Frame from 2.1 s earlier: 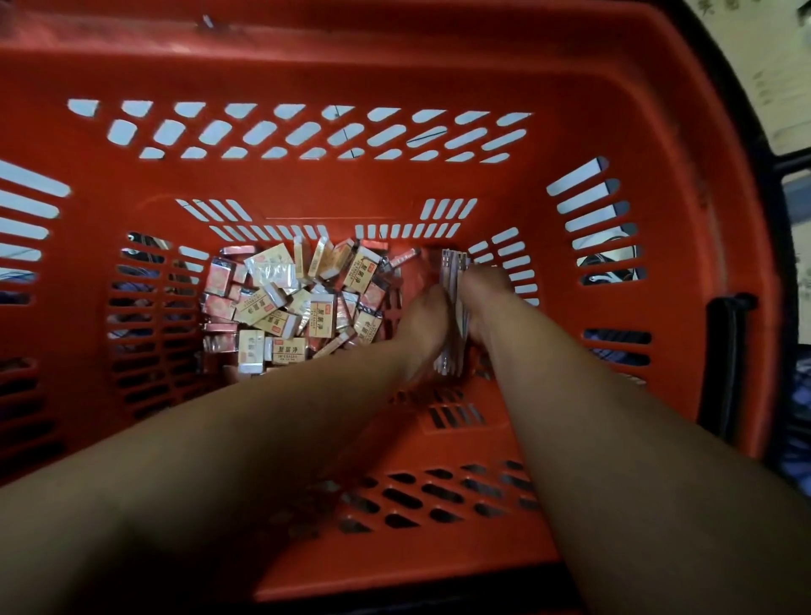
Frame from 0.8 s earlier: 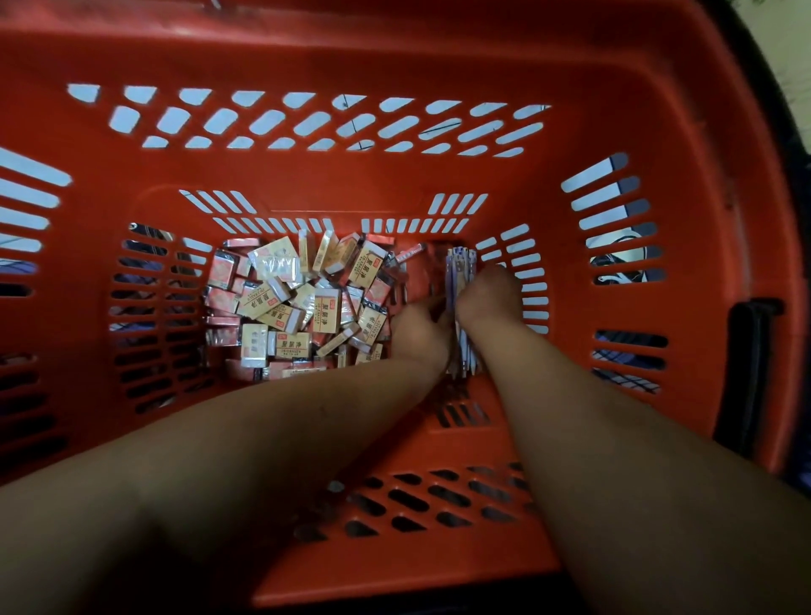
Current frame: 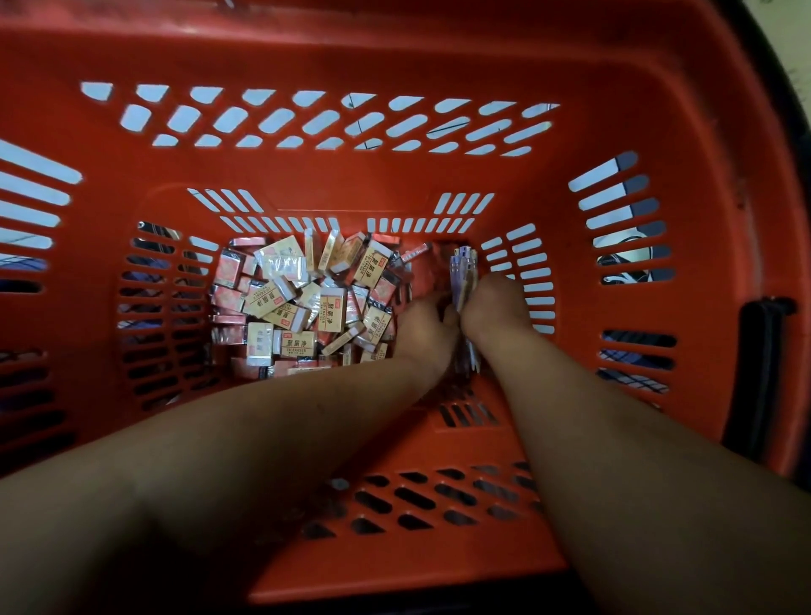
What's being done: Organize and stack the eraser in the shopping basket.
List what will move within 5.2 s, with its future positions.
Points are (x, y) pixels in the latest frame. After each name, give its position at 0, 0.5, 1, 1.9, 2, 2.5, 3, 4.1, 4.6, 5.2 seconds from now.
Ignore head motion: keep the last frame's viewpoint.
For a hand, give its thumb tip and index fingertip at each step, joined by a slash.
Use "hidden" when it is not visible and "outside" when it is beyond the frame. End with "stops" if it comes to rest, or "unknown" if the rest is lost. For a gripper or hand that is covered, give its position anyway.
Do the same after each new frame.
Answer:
tan sleeved eraser: (374, 354) (374, 354) (374, 354) (374, 354) (374, 354) (374, 354) (374, 354) (383, 363) (376, 368) (373, 371)
tan sleeved eraser: hidden hidden hidden hidden hidden hidden hidden (356, 375) (329, 381) (335, 382)
tan sleeved eraser: (331, 311) (331, 311) (331, 311) (331, 311) (331, 311) (331, 311) hidden hidden (333, 344) (342, 354)
left hand: (448, 307)/(459, 304) (439, 314)/(442, 306) (437, 315)/(435, 313) (452, 309)/(421, 291) (448, 311)/(421, 295) (342, 379)/(314, 374) (360, 348)/(351, 336) (374, 353)/(344, 355) (332, 366)/(310, 361) (337, 371)/(325, 368)
right hand: (470, 297)/(477, 294) (480, 298)/(482, 293) (474, 301)/(479, 294) (461, 251)/(472, 246) (452, 246)/(463, 238) (411, 337)/(415, 322) (392, 324)/(401, 309) (395, 352)/(393, 344) (387, 361)/(383, 350) (378, 371)/(374, 355)

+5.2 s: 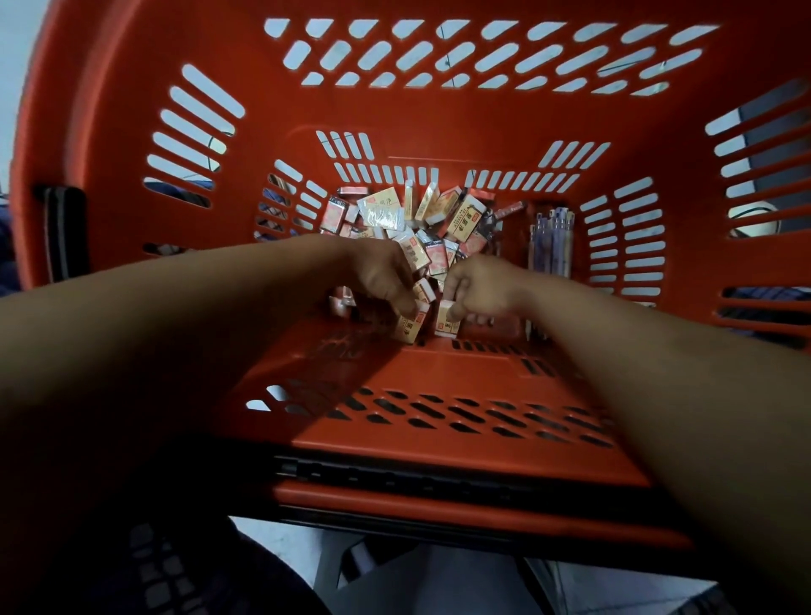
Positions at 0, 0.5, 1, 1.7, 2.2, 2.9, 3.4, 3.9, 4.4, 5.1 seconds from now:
tan sleeved eraser: (446, 321) (487, 325) (499, 336) (494, 335) (492, 335) (489, 336) stops
tan sleeved eraser: (412, 322) (452, 312) (455, 330) (454, 332) (451, 336) stops
tan sleeved eraser: (423, 293) (452, 302) (455, 321) (454, 323) (452, 328) stops
tan sleeved eraser: (381, 285) (381, 285) (381, 285) (381, 285) (381, 285) (381, 285) (381, 285) (381, 285) (400, 316) (461, 316)
left hand: (414, 313)/(405, 307) (442, 323)/(431, 310) (451, 333)/(450, 312) (445, 333)/(455, 312) (436, 330)/(448, 319) (435, 330)/(436, 323) (396, 318)/(419, 311) (351, 316)/(355, 300) (388, 311)/(391, 304) (444, 314)/(441, 309)
right hand: (451, 320)/(449, 305) (498, 311)/(495, 303) (504, 344)/(499, 319) (500, 339)/(497, 311) (490, 319)/(494, 301) (493, 337)/(485, 310) (483, 329)/(484, 308) (499, 332)/(494, 313) (496, 337)/(490, 324) (500, 337)/(490, 326)

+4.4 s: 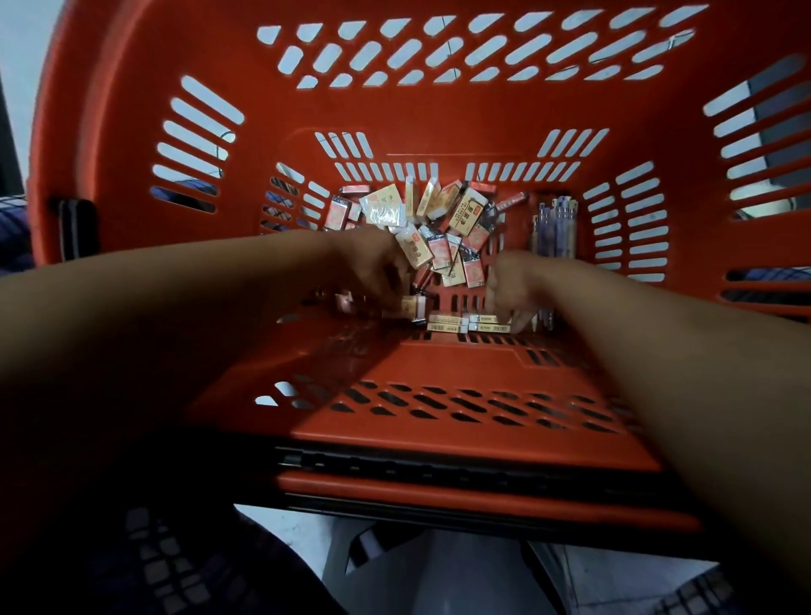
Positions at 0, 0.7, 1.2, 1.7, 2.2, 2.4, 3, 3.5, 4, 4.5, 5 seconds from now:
tan sleeved eraser: (404, 307) (465, 306) (487, 310) (491, 312) stops
tan sleeved eraser: (413, 246) (413, 246) (413, 246) (413, 246) (417, 252) (418, 254) (416, 253) (458, 307) (453, 311) stops
left hand: (392, 302)/(395, 295) (448, 304)/(445, 300) (443, 323)/(468, 307) (447, 324)/(465, 315) (438, 247)/(432, 233) (412, 246)/(416, 228) (410, 263)/(420, 223) (440, 305)/(450, 293) (443, 313)/(451, 305) (438, 310)/(447, 315) (440, 323)/(432, 309)
right hand: (500, 326)/(494, 314) (504, 327)/(495, 316) (489, 311)/(503, 299) (481, 314)/(496, 295) (477, 303)/(497, 294) (475, 297)/(491, 294) (467, 297)/(482, 294) (481, 295)/(484, 288) (490, 307)/(502, 294) (492, 310)/(505, 303) (496, 314)/(509, 307)

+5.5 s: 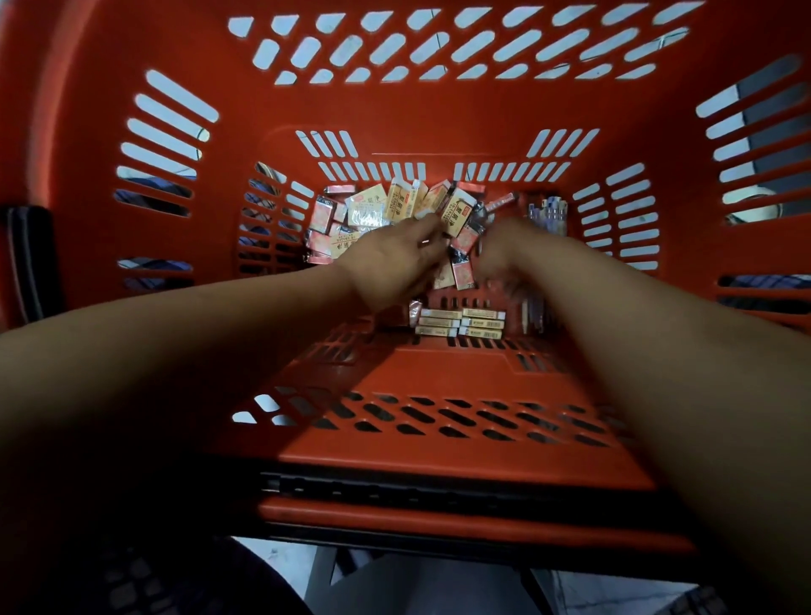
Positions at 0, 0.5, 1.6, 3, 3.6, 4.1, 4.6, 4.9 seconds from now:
tan sleeved eraser: (457, 213) (457, 222) (454, 239) (483, 303) stops
tan sleeved eraser: (395, 247) (395, 247) (395, 247) (446, 305) stops
left hand: (431, 276)/(434, 252) (426, 275)/(436, 230) (394, 225)/(393, 196) (432, 306)/(441, 299) (427, 303)/(440, 301) (451, 296)/(465, 290) (456, 296)/(452, 289) (426, 269)/(453, 248)
right hand: (482, 271)/(488, 271) (450, 243)/(460, 191) (452, 245)/(457, 255) (488, 315)/(498, 292) unknown

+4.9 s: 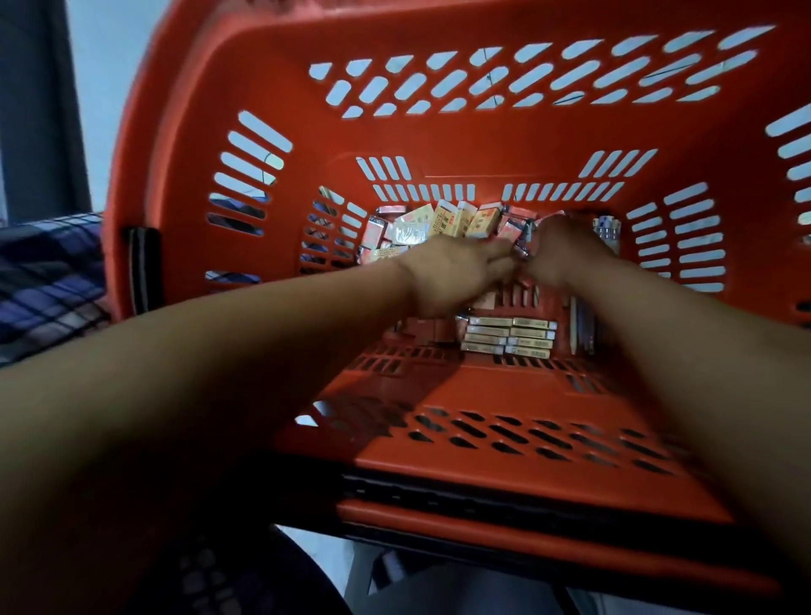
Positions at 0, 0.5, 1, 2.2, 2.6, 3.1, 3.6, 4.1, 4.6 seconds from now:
tan sleeved eraser: (393, 297) (393, 297) (393, 297) hidden (321, 360) (300, 344) (322, 329) (316, 337) (322, 338)
tan sleeved eraser: (412, 286) (412, 286) (412, 286) (335, 330) (324, 332) (363, 331) (362, 335) stops
left hand: (472, 286)/(499, 265) (359, 225)/(364, 237) (342, 246)/(340, 233) (330, 347)/(319, 346) (323, 350)/(315, 350) (307, 348)/(299, 344) (328, 339)/(314, 322) (328, 334)/(313, 338) (329, 337)/(318, 333)
right hand: (524, 263)/(534, 257) (465, 282)/(468, 276) (408, 333)/(404, 322) (337, 334)/(354, 330) (327, 346)/(343, 350) (380, 338)/(391, 332) (370, 317)/(382, 313) (366, 346)/(365, 329) (363, 356)/(383, 333)

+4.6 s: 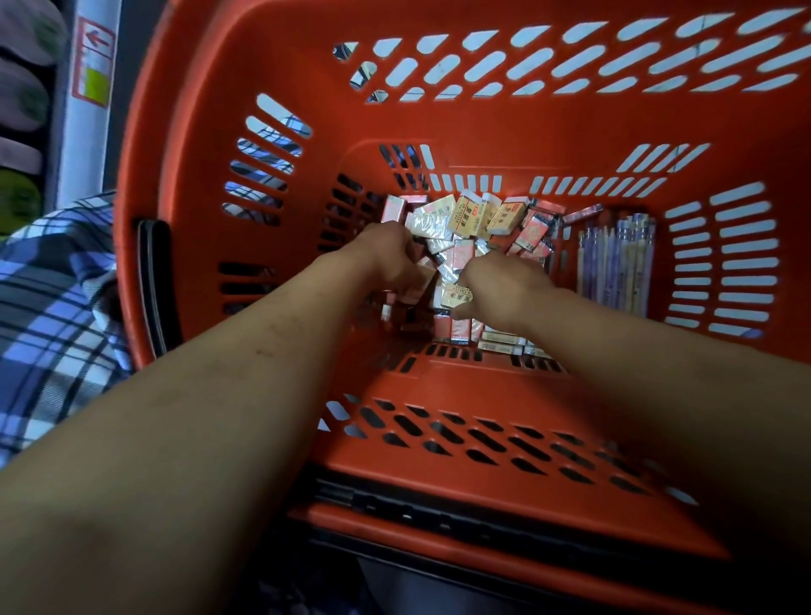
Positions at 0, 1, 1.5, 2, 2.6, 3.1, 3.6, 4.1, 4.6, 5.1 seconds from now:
tan sleeved eraser: (419, 279) (480, 265) (501, 299) (490, 301) (482, 299) (476, 299) (457, 287) (486, 291) (514, 301) hidden
tan sleeved eraser: (456, 295) (557, 286) (551, 306) (558, 315) hidden hidden (559, 314) stops
tan sleeved eraser: hidden (510, 289) (510, 289) (510, 289) (510, 289) (504, 295) (513, 230) (497, 219) (509, 203) (548, 228)
tan sleeved eraser: (507, 217) (507, 217) (507, 217) (507, 217) (507, 217) (507, 217) (507, 217) (517, 237) (528, 258) (559, 270)
left hand: (421, 280)/(410, 272) (488, 273)/(479, 266) (502, 304)/(496, 295) (476, 310)/(481, 296) (467, 304)/(477, 293) (465, 302)/(474, 293) (437, 291)/(451, 281) (482, 297)/(484, 287) (498, 309)/(506, 284) (477, 303)/(484, 265)
right hand: (451, 312)/(476, 295) (560, 310)/(561, 282) (570, 323)/(556, 299) (562, 299)/(571, 288) (530, 281)/(488, 238) (512, 288)/(498, 269) (510, 254)/(522, 215) (516, 224)/(508, 203) (514, 215)/(517, 192) (536, 243)/(556, 243)

